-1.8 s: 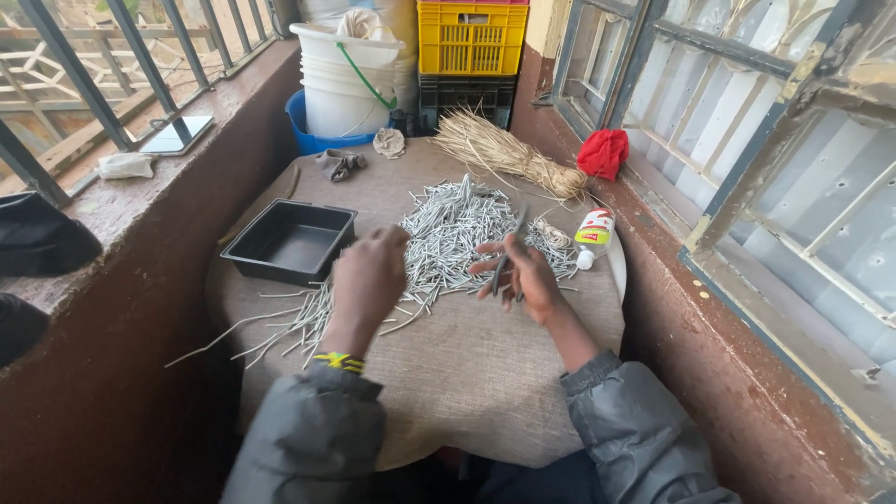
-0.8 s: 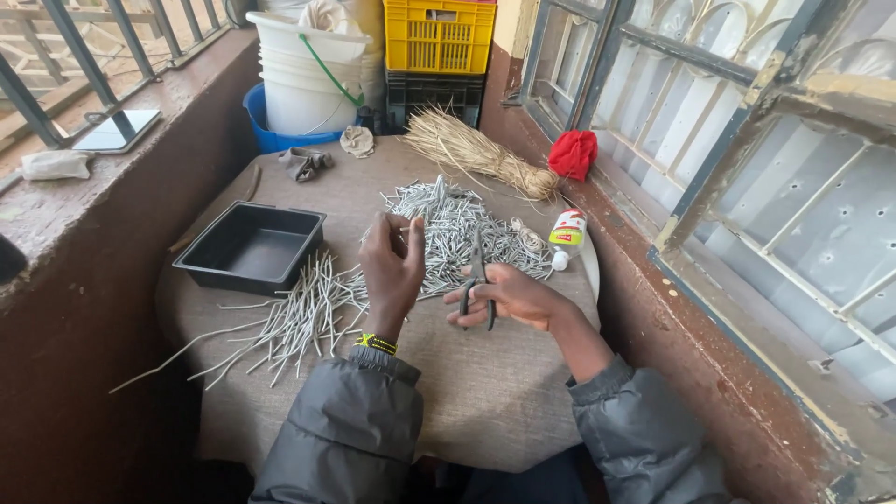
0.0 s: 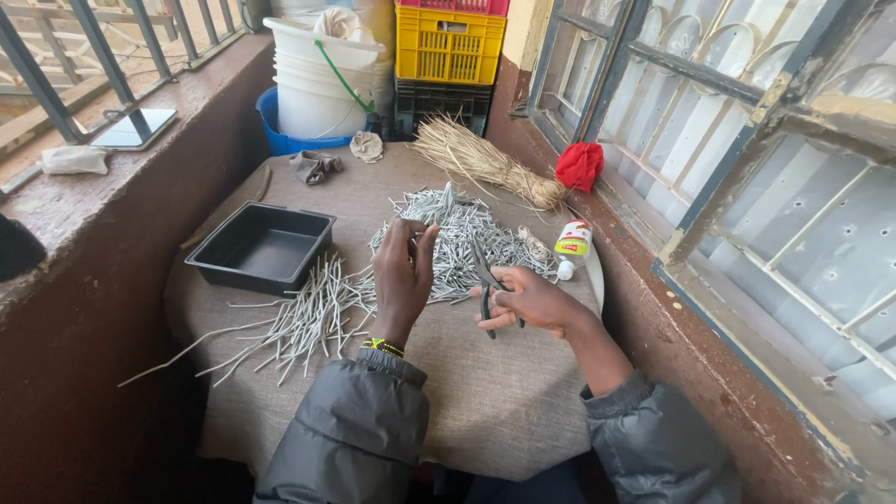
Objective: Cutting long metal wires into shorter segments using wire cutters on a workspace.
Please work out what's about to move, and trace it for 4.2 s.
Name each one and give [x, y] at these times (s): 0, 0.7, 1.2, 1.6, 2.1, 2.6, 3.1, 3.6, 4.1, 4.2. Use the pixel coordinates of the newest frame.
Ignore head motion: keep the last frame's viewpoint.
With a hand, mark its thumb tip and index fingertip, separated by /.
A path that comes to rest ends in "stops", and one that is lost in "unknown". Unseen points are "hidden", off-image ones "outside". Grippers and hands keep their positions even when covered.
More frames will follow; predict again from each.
black-handled wire cutters: [487, 277] [479, 260] [481, 261] [478, 255] [474, 253] stops
thin grey metal wire: [416, 234] [444, 247] [438, 252] [435, 252] stops
left hand: [435, 228]/[426, 234] [466, 246]/[453, 253] [457, 245]/[449, 271] [455, 245]/[446, 274] [445, 243]/[441, 272] [443, 240]/[441, 268] [453, 249]/[447, 273] [448, 245]/[442, 272] stops
right hand: [492, 298]/[489, 270] [473, 288]/[458, 259] [486, 294]/[457, 251] [464, 271]/[464, 281] [462, 271]/[466, 296] [455, 265]/[468, 290] [459, 265]/[462, 293] [443, 271]/[455, 297] [453, 268]/[462, 290] [451, 269]/[458, 291]

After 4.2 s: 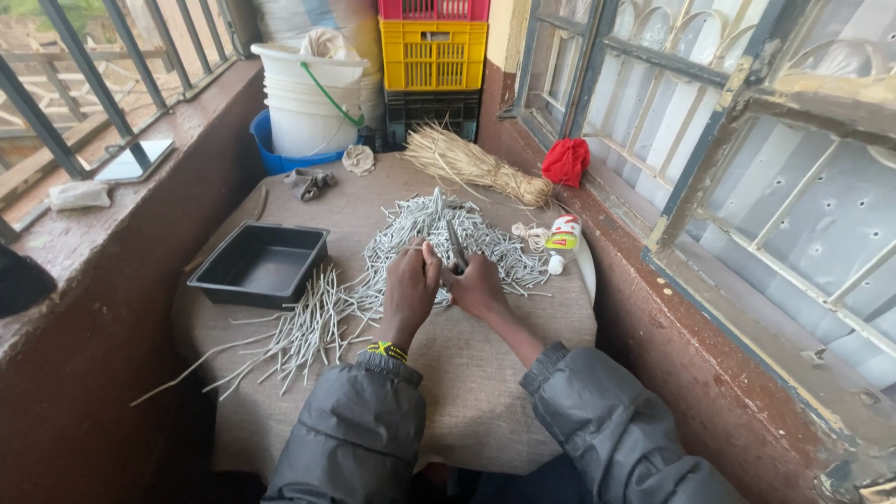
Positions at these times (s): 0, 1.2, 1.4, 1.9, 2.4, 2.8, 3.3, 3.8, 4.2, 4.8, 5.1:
thin grey metal wire: [416, 248] [406, 267] [410, 265] [417, 271] [416, 274] [414, 277] [408, 275] [406, 256] stops
left hand: [431, 243]/[430, 270] [428, 239]/[449, 256] [451, 260]/[452, 259] [448, 302]/[447, 298] [449, 301]/[440, 293] [424, 250]/[427, 236] [441, 246]/[431, 278] [423, 238]/[436, 284] [408, 231]/[431, 280] stops

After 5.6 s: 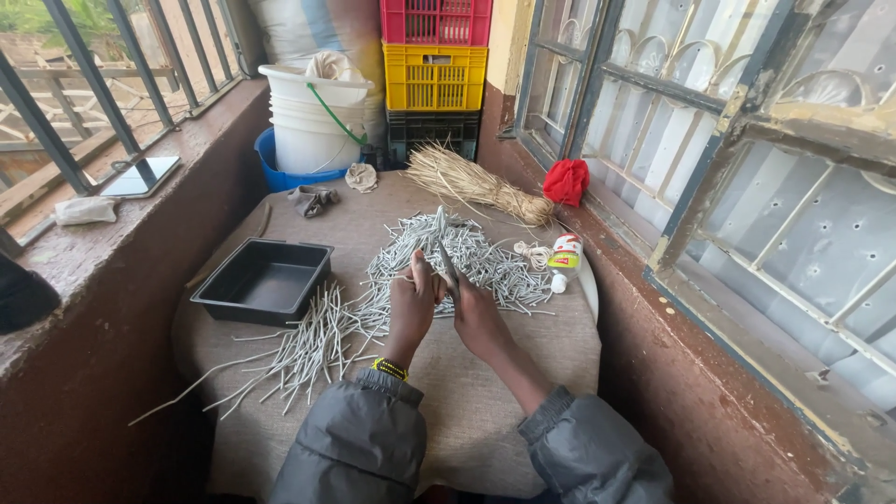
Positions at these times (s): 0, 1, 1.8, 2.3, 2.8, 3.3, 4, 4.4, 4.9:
left hand: [417, 251]/[435, 299] [412, 250]/[428, 295] [417, 254]/[437, 299] [425, 258]/[438, 301] [436, 260]/[441, 304] [447, 264]/[450, 306] [428, 258]/[442, 301] [444, 272]/[444, 288] [425, 256]/[441, 302]
right hand: [451, 293]/[446, 295] [457, 293]/[450, 289] [458, 282]/[445, 281] [467, 286]/[454, 281] [443, 295]/[447, 316] [448, 298]/[451, 326] [429, 300]/[448, 323] [454, 295]/[464, 317] [434, 295]/[448, 323]

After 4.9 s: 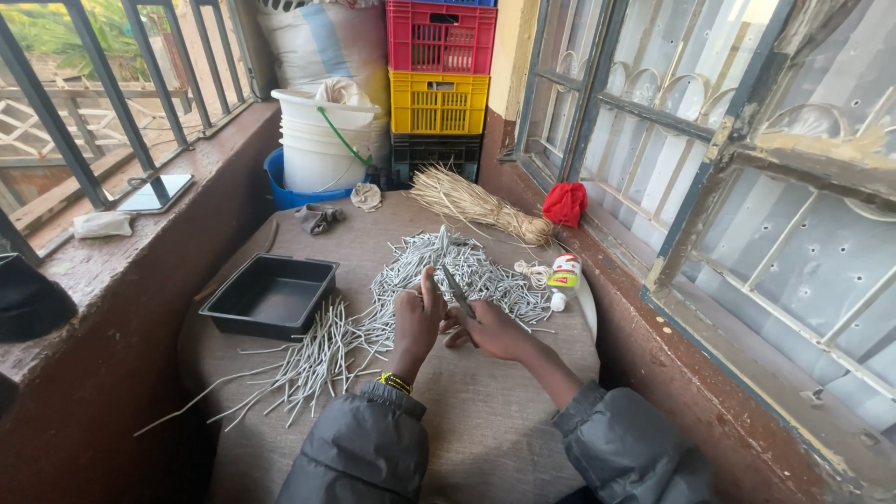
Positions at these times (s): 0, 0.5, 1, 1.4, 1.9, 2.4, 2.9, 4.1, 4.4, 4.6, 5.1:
black-handled wire cutters: [458, 294] [467, 297] [479, 304] [515, 299] [509, 303] [504, 323] [494, 324] [490, 315] [487, 309] stops
thin grey metal wire: [412, 291] [381, 295] hidden hidden hidden hidden hidden hidden hidden hidden hidden
thin grey metal wire: hidden hidden hidden hidden [433, 281] [444, 297] [437, 292] [440, 312] stops
left hand: [430, 271]/[445, 316] [402, 265]/[422, 302] [336, 300]/[332, 297] [434, 323]/[434, 305] [451, 280]/[446, 278] [466, 291]/[466, 305] [455, 285]/[468, 284] [464, 301]/[471, 295] [462, 300]/[469, 294] stops
right hand: [438, 308]/[452, 335] [452, 309]/[434, 312] [465, 307]/[444, 320] [503, 291]/[475, 297] [494, 298]/[470, 303] [490, 315]/[462, 330] [479, 328]/[467, 351] [469, 322]/[471, 326] [469, 318]/[471, 320] [463, 312]/[469, 302] [462, 325]/[462, 304]

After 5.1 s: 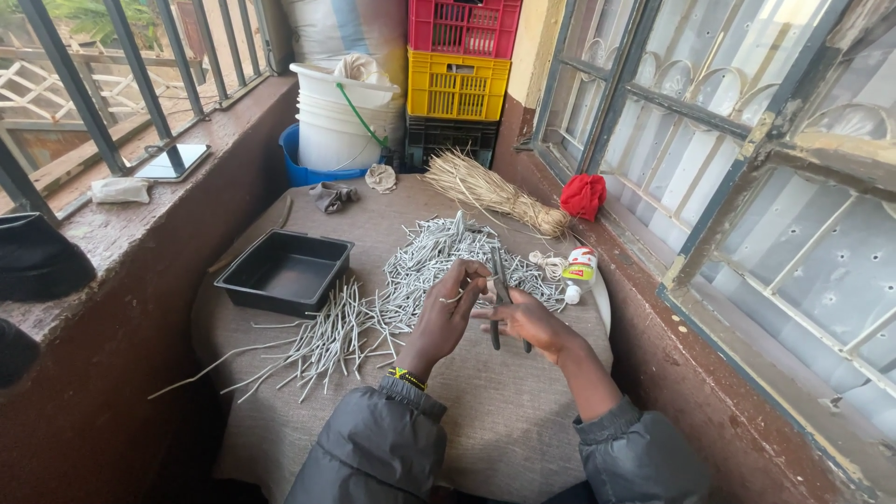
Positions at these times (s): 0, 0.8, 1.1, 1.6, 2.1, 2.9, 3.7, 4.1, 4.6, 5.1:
thin grey metal wire: [456, 297] [461, 302] [444, 296] [434, 293] [437, 295] [433, 293] [424, 292] stops
left hand: [481, 280]/[488, 273] [485, 289]/[491, 282] [472, 272]/[474, 283] [445, 261]/[459, 304] [451, 262]/[462, 304] [446, 261]/[460, 303] [437, 259]/[452, 300] stops
right hand: [481, 310]/[480, 289] [491, 296]/[485, 311] [480, 295]/[481, 316] [469, 316]/[470, 317] [474, 297]/[479, 328] [476, 305]/[483, 327] [487, 295]/[488, 319] [471, 297]/[475, 321] [477, 287]/[474, 318] [474, 290]/[462, 304]

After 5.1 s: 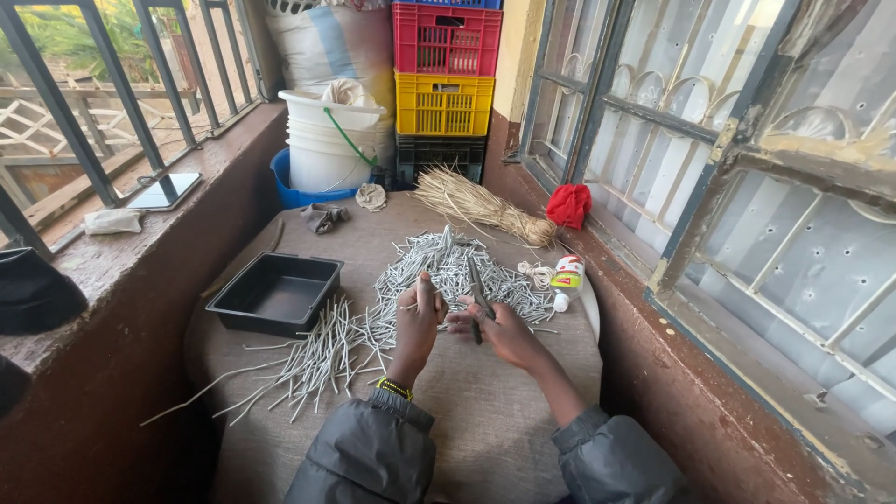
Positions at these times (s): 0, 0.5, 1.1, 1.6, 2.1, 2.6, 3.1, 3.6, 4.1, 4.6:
black-handled wire cutters: [477, 293] [475, 294] [476, 299] [464, 302] [465, 309] [473, 312] [464, 311] [479, 307] [488, 309] [513, 303]
thin grey metal wire: [410, 307] [409, 307] [404, 304] [392, 304] hidden hidden hidden hidden hidden hidden
left hand: [421, 274]/[438, 310] [420, 274]/[434, 310] [418, 270]/[430, 308] [401, 271]/[421, 304] [345, 320]/[336, 306] [405, 362]/[391, 351] [431, 322]/[434, 296] [465, 299]/[471, 304] [441, 275]/[449, 277] [381, 289]/[383, 297]
right hand: [459, 301]/[449, 316] [447, 296]/[453, 331] [472, 314]/[464, 297] [458, 309]/[441, 302] [458, 318]/[440, 319] [462, 317]/[443, 319] [456, 323]/[438, 326] [466, 312]/[450, 326] [482, 308]/[456, 303] [508, 299]/[487, 296]

